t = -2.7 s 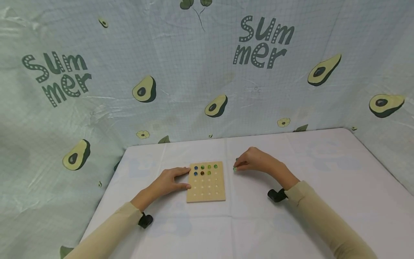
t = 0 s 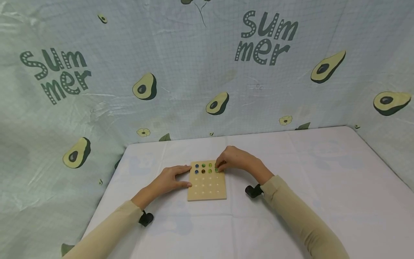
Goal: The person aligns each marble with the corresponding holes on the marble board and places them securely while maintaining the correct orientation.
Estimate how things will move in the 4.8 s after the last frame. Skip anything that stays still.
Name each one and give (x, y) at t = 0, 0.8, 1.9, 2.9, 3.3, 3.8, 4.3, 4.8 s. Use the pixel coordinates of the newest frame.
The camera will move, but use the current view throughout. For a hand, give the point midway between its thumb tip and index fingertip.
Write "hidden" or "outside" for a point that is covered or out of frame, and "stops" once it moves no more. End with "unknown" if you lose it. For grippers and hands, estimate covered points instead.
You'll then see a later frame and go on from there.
green glass marble: hidden hidden hidden (244, 160) (243, 160) (245, 160) (238, 161) (231, 162)
right hand: (214, 171) (214, 171) (237, 159) (241, 160) (241, 161) (243, 161) (236, 162) (229, 164)

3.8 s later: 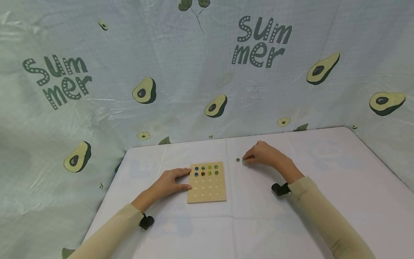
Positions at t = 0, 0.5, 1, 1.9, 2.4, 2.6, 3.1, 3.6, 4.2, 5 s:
green glass marble: (244, 161) (237, 163) (230, 163) (220, 166) (214, 167) (211, 168) (206, 173) (201, 177) (197, 178) (196, 180)
right hand: (242, 162) (235, 164) (228, 165) (218, 167) (211, 169) (209, 170) (203, 174) (198, 178) (195, 180) (193, 181)

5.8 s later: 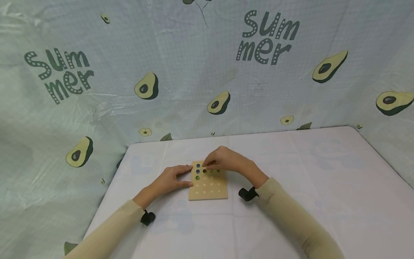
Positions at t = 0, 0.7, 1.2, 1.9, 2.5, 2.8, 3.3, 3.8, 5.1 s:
dark glass marble: (240, 158) (240, 158) (239, 158) (238, 157) (235, 157) (232, 158) (227, 161) (224, 163) (214, 167)
right hand: (203, 169) (236, 156) (237, 159) (235, 158) (233, 159) (231, 160) (226, 163) (222, 164) (212, 170)

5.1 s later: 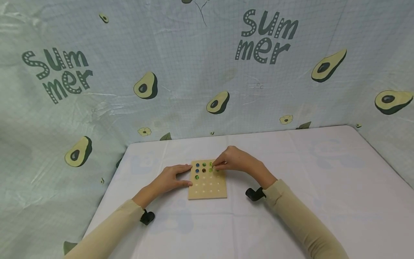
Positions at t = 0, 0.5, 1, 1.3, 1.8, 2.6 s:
dark glass marble: (213, 167) (209, 169) (205, 173) (204, 175) stops
right hand: (211, 169) (207, 170) (203, 175) (201, 176) (200, 177) unknown

